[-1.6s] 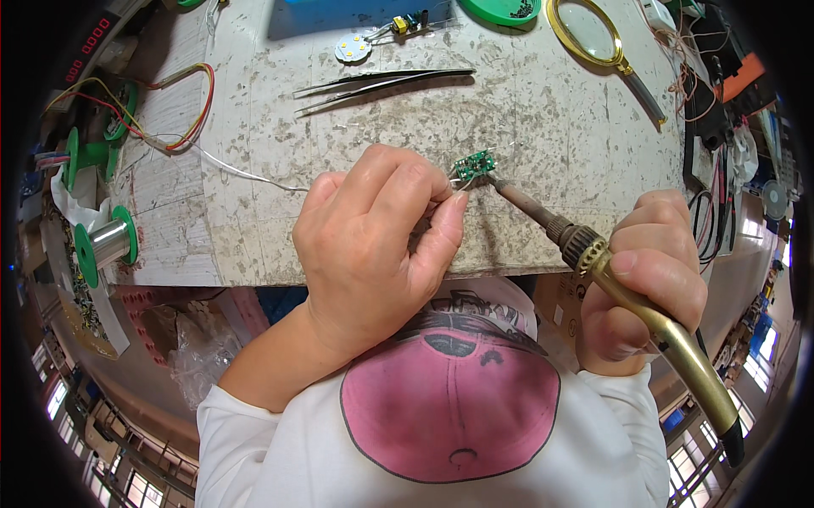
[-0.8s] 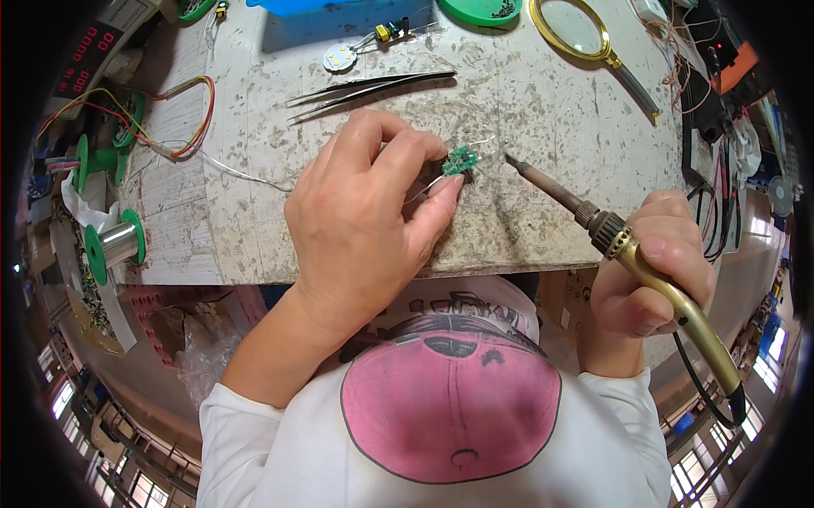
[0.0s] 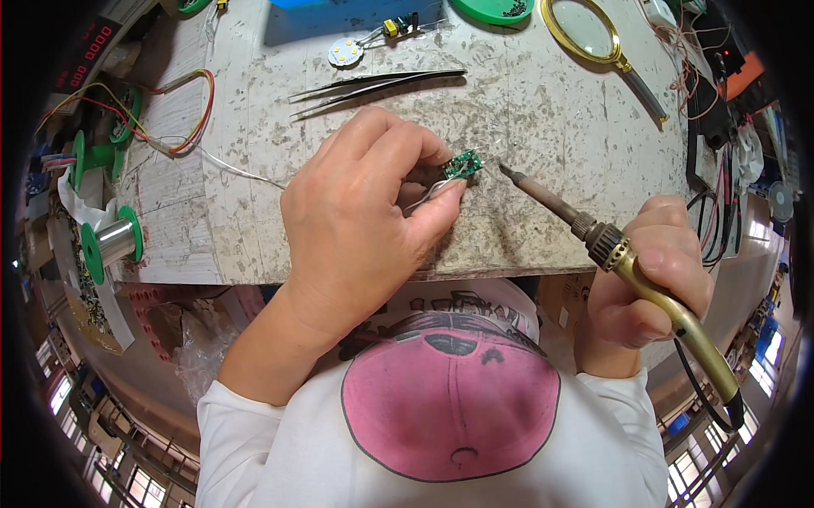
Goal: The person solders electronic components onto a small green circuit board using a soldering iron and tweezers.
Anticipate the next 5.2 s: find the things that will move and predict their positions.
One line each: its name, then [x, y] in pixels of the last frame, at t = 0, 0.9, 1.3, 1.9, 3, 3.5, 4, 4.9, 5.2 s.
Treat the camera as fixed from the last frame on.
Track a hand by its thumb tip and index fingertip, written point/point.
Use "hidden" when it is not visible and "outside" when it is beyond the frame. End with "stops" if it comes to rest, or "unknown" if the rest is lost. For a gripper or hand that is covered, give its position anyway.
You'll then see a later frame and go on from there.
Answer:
brass-handled soldering iron: [626, 263] [621, 235] [619, 233] [613, 234] [606, 236] [604, 236] [611, 241] [606, 239] [619, 256]
left hand: [445, 191]/[432, 164] [422, 211]/[411, 212] [442, 187]/[428, 153] [439, 190]/[427, 167] stops
right hand: [632, 361]/[648, 256] [650, 336]/[632, 207] [649, 335]/[627, 206] [642, 339]/[620, 204] [614, 338]/[605, 211] [612, 344]/[603, 210] [639, 348]/[618, 210] [619, 343]/[608, 212] [641, 358]/[622, 226]

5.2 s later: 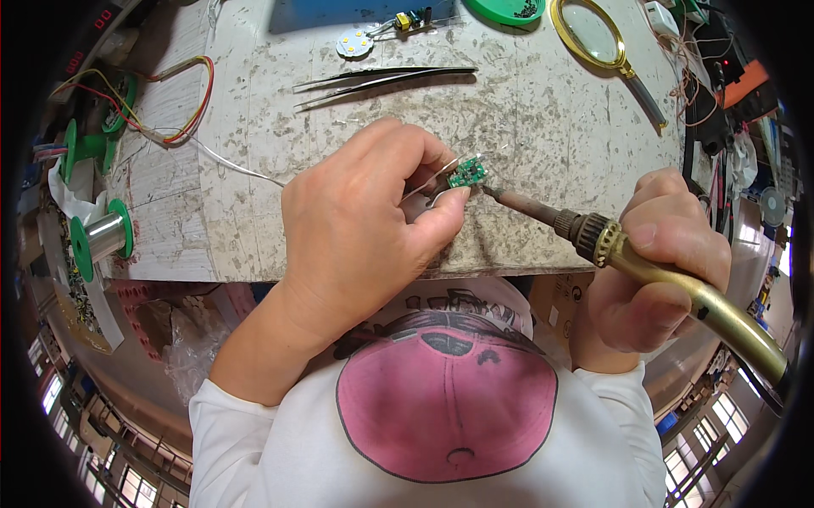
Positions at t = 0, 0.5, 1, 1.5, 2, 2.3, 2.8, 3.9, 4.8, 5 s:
small green circuit board with white LED disc: [466, 173] [467, 171] [461, 172] [432, 164] [463, 172] [464, 172] [462, 167] [456, 147] stops
brass-handled soldering iron: [627, 257] [645, 269] [657, 279] [768, 211] [736, 152] stops
black tweezers: [385, 79] [385, 79] [385, 79] [385, 79] [385, 79] [384, 89] [515, 52] [497, 89] stops
gold-rimmed magnifying glass: [589, 32] [589, 32] [589, 32] [589, 32] [589, 32] [589, 32] [589, 32] [504, 189] [503, 194] [502, 196]
left hand: [443, 189]/[430, 168] [445, 188]/[432, 167] [435, 187]/[422, 170] [416, 179]/[408, 160] [442, 188]/[437, 165] [445, 192]/[438, 165] [440, 185]/[436, 160] [444, 177]/[438, 157] [442, 181]/[433, 167] [445, 174]/[433, 159]
right hand: [653, 354]/[631, 228] [684, 371]/[661, 251] [676, 395]/[675, 263] [776, 208]/[767, 197] [554, 109]/[561, 91] [419, 94]/[418, 64] [537, 64]/[549, 42] [570, 192]/[563, 116] [581, 201]/[578, 128] [582, 205]/[576, 130]

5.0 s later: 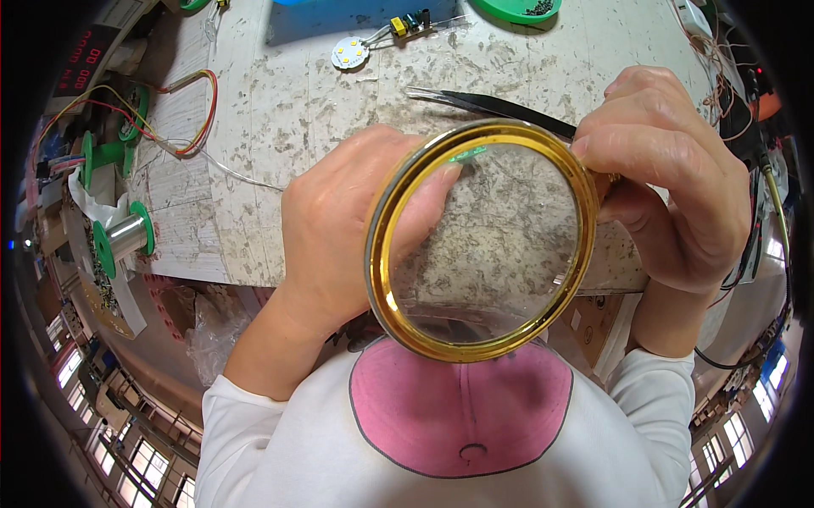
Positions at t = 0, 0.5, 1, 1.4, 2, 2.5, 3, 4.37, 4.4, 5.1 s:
right hand: [584, 240]/[586, 152] [581, 238]/[582, 155] [572, 233]/[577, 146] stops

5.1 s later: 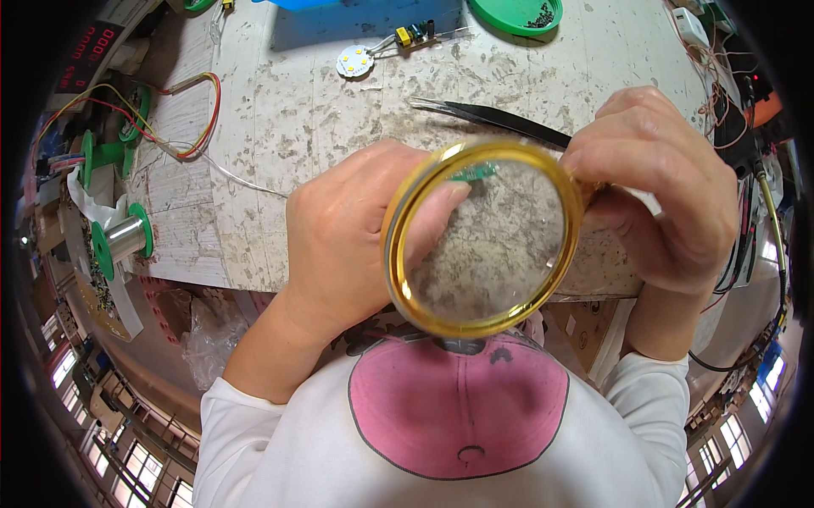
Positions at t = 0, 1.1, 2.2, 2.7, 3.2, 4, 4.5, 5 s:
small green circuit board with white LED disc: [473, 173] [480, 196] [479, 213] [479, 216] [479, 218] [477, 217] [444, 204] [470, 194]
brass-handled soldering iron: [762, 182] [762, 182] [792, 247] [657, 253] [642, 239] [653, 300] [787, 268] [768, 196]
gold-rimmed magnifying glass: [482, 239] [627, 103] stops
thin silver solder wire: [254, 187] [271, 208] [270, 209] [269, 210] [270, 209] [267, 216] [171, 155] [209, 140]
left hand: [456, 198]/[442, 189] [437, 239]/[427, 233] [433, 238]/[431, 227] [437, 242]/[434, 228] [434, 241]/[434, 228] [428, 237]/[423, 233] [296, 122]/[285, 79] [464, 217]/[474, 193]
right hand: [575, 221]/[583, 156] [485, 218]/[500, 196] unknown

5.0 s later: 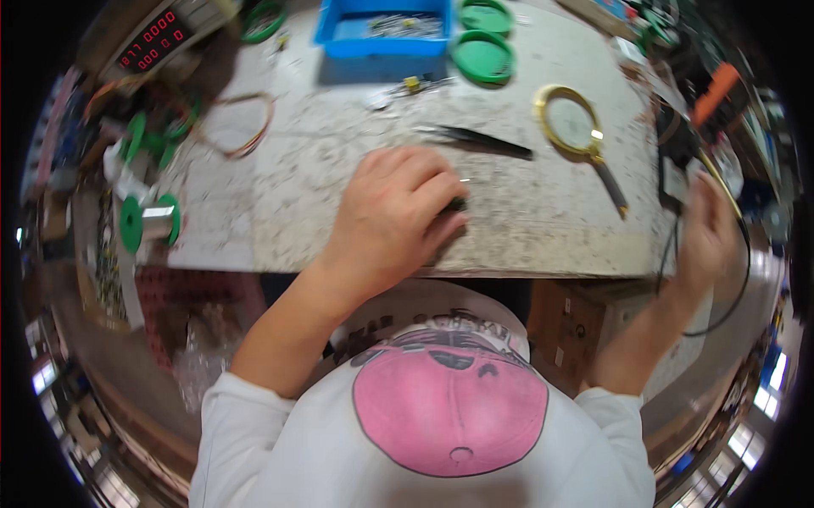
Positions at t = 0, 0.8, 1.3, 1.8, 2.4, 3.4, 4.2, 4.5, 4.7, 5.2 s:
small green circuit board with white LED disc: [455, 203] [410, 194] [424, 196] [433, 213] [420, 210] [421, 201] [428, 197] [405, 203] [413, 208] [413, 208]
thin silver solder wire: [268, 137] [314, 134] stops
pair of red and black test probes: hidden hidden hidden hidden hidden [592, 225] [564, 227] [553, 198] [537, 177] [516, 175]
left hand: [452, 217]/[458, 193] [416, 213]/[408, 171] [410, 201]/[410, 186] [426, 211]/[425, 199] [428, 214]/[418, 196] [418, 209]/[423, 189] [424, 208]/[431, 193] [393, 209]/[388, 187] [348, 191]/[341, 183] [339, 188]/[333, 181]
right hand: [710, 185]/[701, 176] outside unknown

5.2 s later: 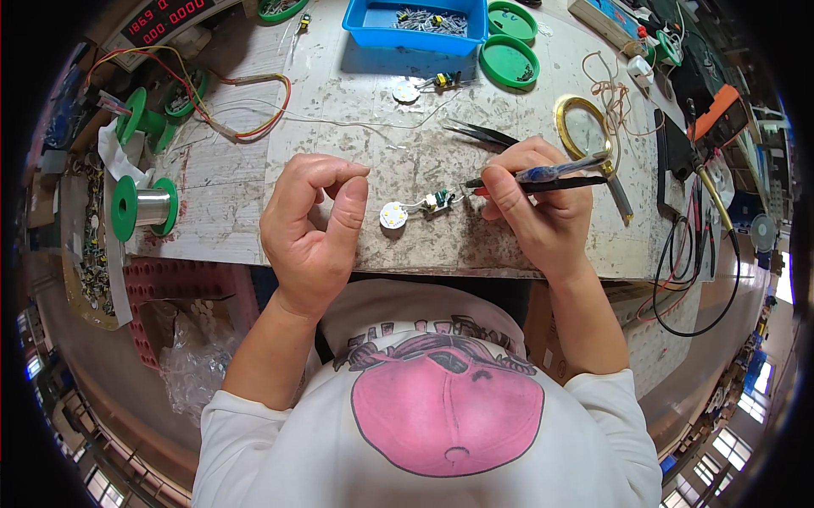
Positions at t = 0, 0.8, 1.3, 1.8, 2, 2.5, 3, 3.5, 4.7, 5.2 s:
pair of red and black test probes: [542, 179] [523, 172] [632, 154] [676, 150] [685, 156] [690, 158] [668, 152] [588, 177] [543, 167] [553, 165]
left hand: [363, 181]/[358, 172] [342, 189]/[340, 182] [363, 181]/[359, 173] [591, 7]/outside outside outside [520, 31]/[536, 20] [302, 165]/[307, 151] [300, 168]/[304, 153] [302, 180]/[306, 166]
right hand: [479, 172]/[486, 182] [474, 171]/[474, 179] [614, 136]/[601, 125] [688, 133]/[664, 121] [695, 138]/[671, 125] [701, 142]/[678, 127] [675, 132]/[650, 130] [556, 160]/[537, 173] [500, 156]/[495, 170] [512, 148]/[498, 163]

